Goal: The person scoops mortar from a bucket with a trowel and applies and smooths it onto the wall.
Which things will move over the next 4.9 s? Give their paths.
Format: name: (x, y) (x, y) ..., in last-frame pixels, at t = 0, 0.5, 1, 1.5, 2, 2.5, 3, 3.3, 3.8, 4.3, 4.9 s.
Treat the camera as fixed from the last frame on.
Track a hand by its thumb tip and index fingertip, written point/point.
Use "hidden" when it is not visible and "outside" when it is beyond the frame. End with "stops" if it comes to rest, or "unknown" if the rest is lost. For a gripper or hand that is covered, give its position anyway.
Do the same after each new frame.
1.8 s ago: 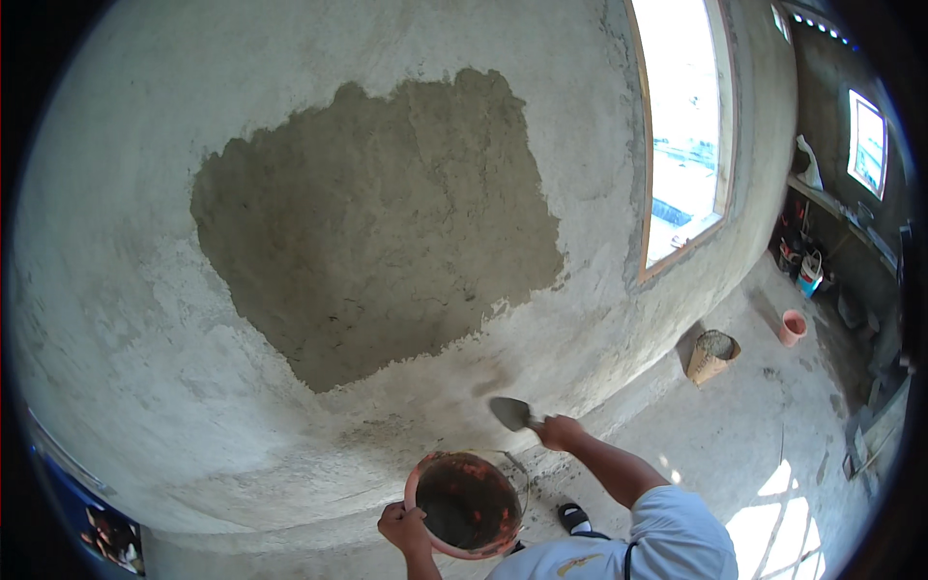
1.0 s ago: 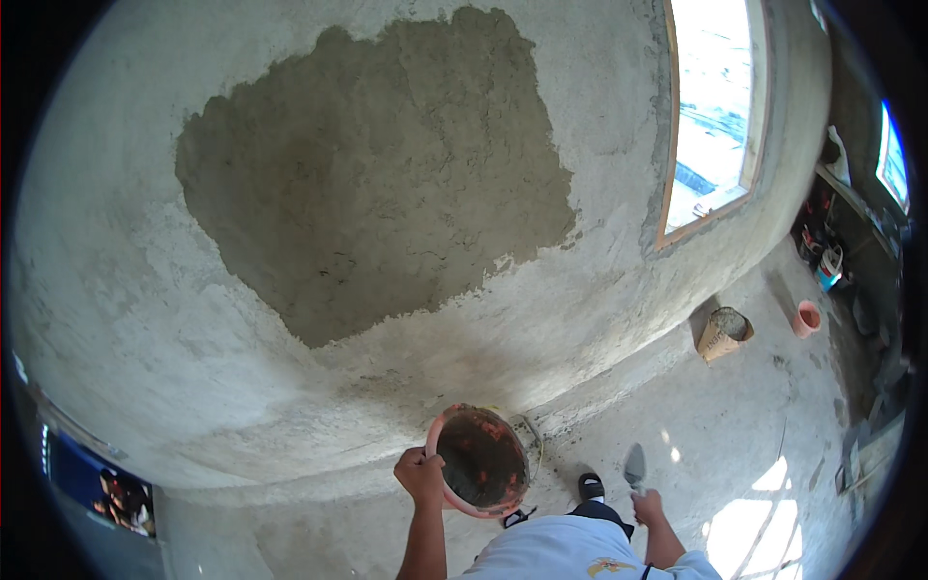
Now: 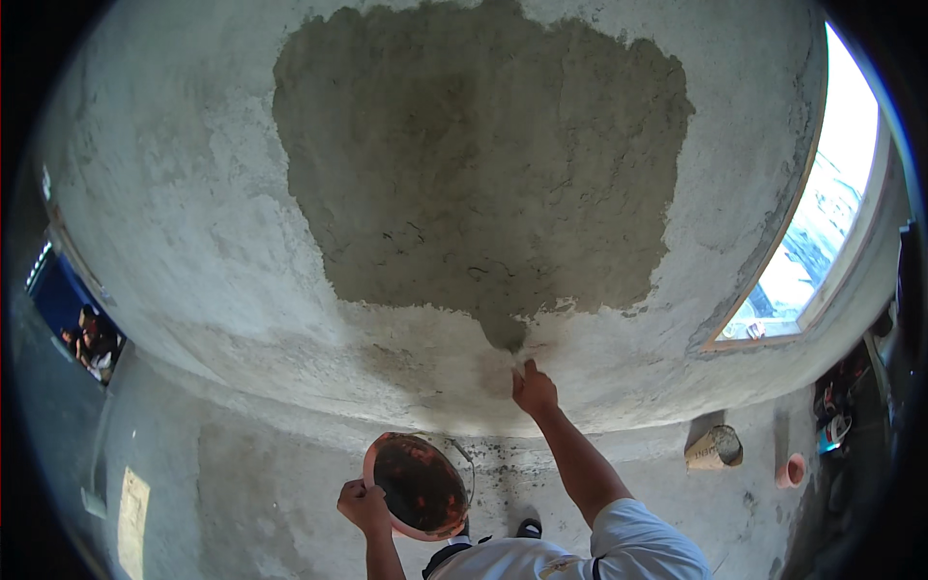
orange mortar bucket with wire handle: (416, 486) (392, 452) (402, 451) (406, 458) (393, 471) (385, 469) (380, 474) (384, 471) (376, 476) (377, 472) (417, 467)
pointed metal trowel: (508, 336) (477, 332) (547, 285) (497, 308) (487, 316) (505, 334) (548, 319) (512, 300) (476, 296) (558, 252) (570, 416)
left hand: (377, 492)/(375, 492) (352, 454)/(345, 457) (362, 447)/(357, 449) (364, 455)/(358, 457) (353, 469)/(349, 470) (344, 471)/(337, 473) (337, 476)/(330, 478) (343, 469)/(338, 470) (337, 475)/(330, 478) (335, 473)/(328, 476) (371, 468)/(368, 464)
right hand: (514, 373)/(528, 368) (507, 363)/(524, 354) (572, 320)/(588, 308) (518, 340)/(537, 329) (506, 355)/(524, 348) (508, 371)/(523, 369) (551, 359)/(568, 359) (522, 332)/(546, 319) (496, 332)/(518, 319) (560, 299)/(583, 297) (562, 447)/(564, 460)

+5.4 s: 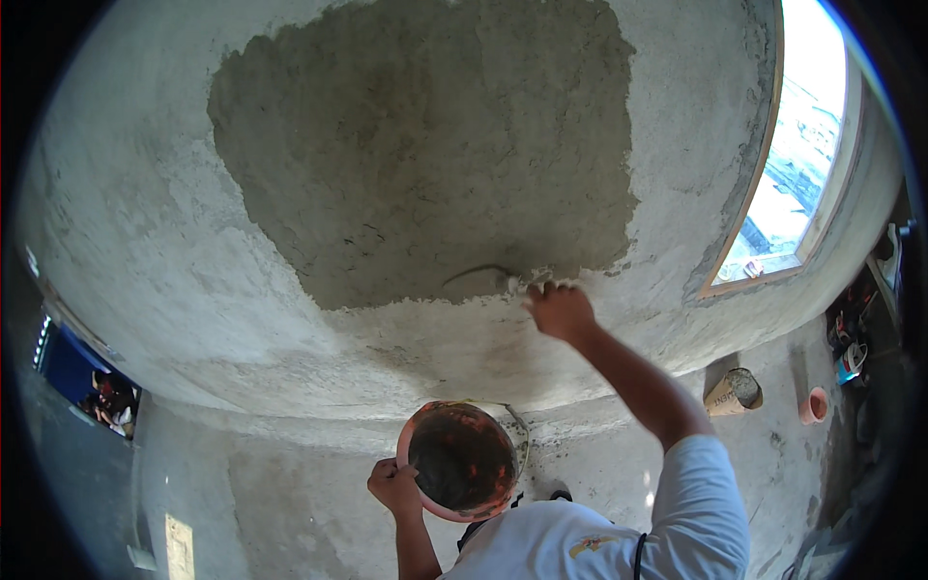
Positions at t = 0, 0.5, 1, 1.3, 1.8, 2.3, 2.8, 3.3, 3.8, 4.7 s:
orange mortar bucket with wire handle: (457, 461) (431, 458) (452, 448) (492, 425) (552, 405) (569, 430) (536, 452) (474, 441) (435, 442) (467, 451)
pointed metal trowel: (490, 284) (486, 280) (639, 244) (614, 420) hidden hidden hidden (575, 406) (478, 453) (477, 441)
left hand: (410, 473)/(405, 469) (392, 467)/(388, 470) (409, 450)/(406, 452) (446, 427)/(445, 426) (491, 428)/(485, 413) (510, 443)/(492, 446) (466, 434)/(472, 433) (423, 420)/(424, 433) (400, 429)/(389, 448) (432, 435)/(419, 452)
right hand: (529, 309)/(538, 293) (530, 303)/(538, 286) (643, 302)/(651, 312) (601, 443)/(594, 456) (572, 445)/(559, 446) (618, 417)/(599, 405) (587, 432)/(584, 407) (574, 434)/(575, 453) (528, 464)/(526, 445) (515, 456)/(505, 432)

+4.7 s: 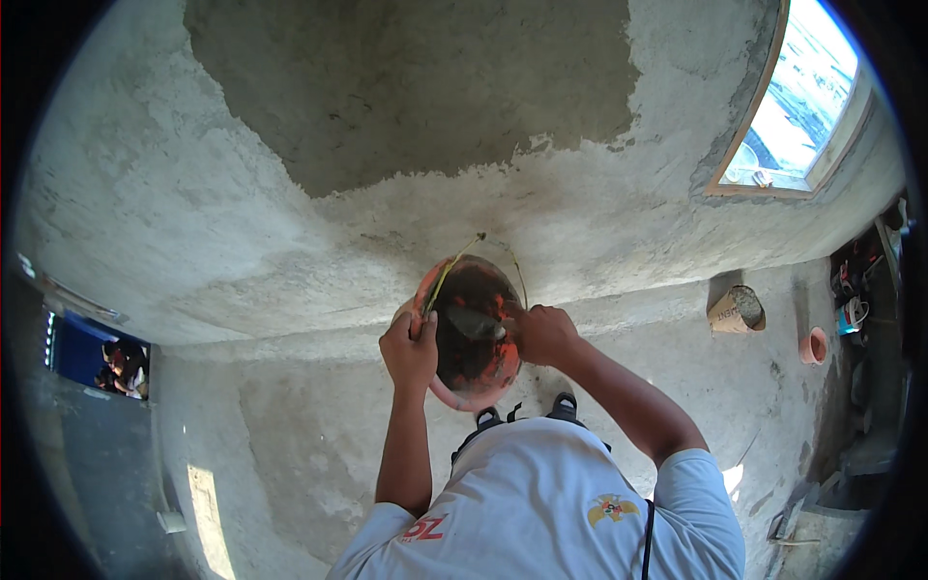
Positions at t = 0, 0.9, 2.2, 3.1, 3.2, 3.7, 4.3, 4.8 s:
orange mortar bucket with wire handle: (468, 332) (481, 336) (432, 377) (440, 372) (442, 375) (442, 390) (444, 370) (441, 384)
pointed metal trowel: (478, 325) (468, 367) (533, 178) (543, 176) (539, 181) (567, 143) (536, 168) (559, 137)
left hand: (431, 316)/(417, 336) (445, 313)/(431, 330) (389, 385)/(387, 406) (397, 379)/(393, 399) (399, 381)/(393, 402) (398, 393)/(391, 413) (400, 372)/(393, 393) (398, 383)/(393, 402)
right hand: (519, 340)/(508, 315) (501, 355)/(511, 355) (577, 205)/(578, 190) (591, 211)/(588, 194) (580, 215)/(578, 198) (606, 177)/(610, 161) (574, 200)/(576, 186) (599, 179)/(601, 164)

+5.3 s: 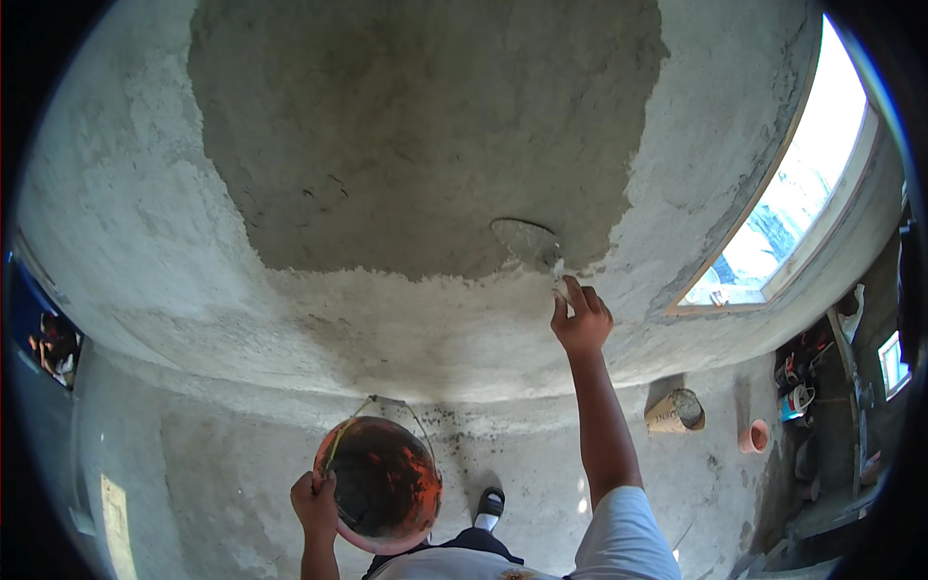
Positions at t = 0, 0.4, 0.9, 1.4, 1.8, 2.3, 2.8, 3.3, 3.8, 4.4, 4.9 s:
orange mortar bucket with wire handle: (377, 484) (373, 480) (381, 483) (362, 486) (365, 486) (370, 484) (368, 476) (384, 474) (382, 472) (398, 448) (460, 440)
pointed metal trowel: (535, 249) (508, 290) (493, 279) (536, 243) (527, 261) (534, 274) (535, 266) (521, 270) (522, 269) (580, 447) (595, 438)
left hand: (331, 476)/(322, 495) (328, 473)/(320, 492) (334, 478)/(325, 495) (318, 483)/(311, 503) (320, 484)/(314, 503) (322, 484)/(317, 502) (322, 476)/(315, 494) (339, 471)/(329, 491) (334, 465)/(328, 484) (352, 446)/(350, 469) (409, 433)/(405, 454)
right hand: (560, 292)/(568, 278) (538, 332)/(550, 323) (528, 313)/(539, 301) (580, 278)/(588, 261) (559, 308)/(570, 297) (543, 317)/(555, 310) (545, 309)/(557, 302) (543, 310)/(556, 300) (550, 309)/(559, 298) (565, 477)/(568, 482) (596, 473)/(597, 477)

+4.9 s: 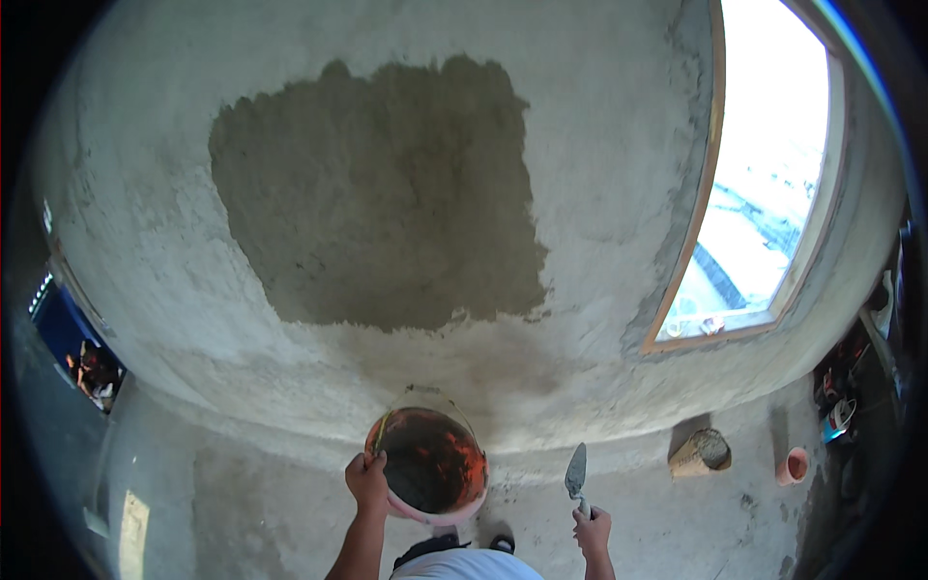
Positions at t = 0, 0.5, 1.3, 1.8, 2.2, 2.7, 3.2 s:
orange mortar bucket with wire handle: (426, 465) (414, 456) (362, 438) (390, 428) (420, 427) (435, 442) (417, 412)
pointed metal trowel: (576, 477) (532, 466) (405, 452) (423, 425) (441, 443) (433, 466) (454, 441)
left hand: (382, 454)/(376, 471) (377, 444)/(370, 459) (336, 413)/(324, 425) (371, 399)/(370, 384) (406, 390)/(391, 397) (421, 401)/(407, 406) (376, 384)/(366, 401)
right hand: (576, 512)/(578, 517) (539, 506)/(550, 496) (447, 486)/(450, 468) (456, 440)/(454, 427) (464, 447)/(468, 441) (449, 465)/(454, 461) (499, 455)/(491, 455)

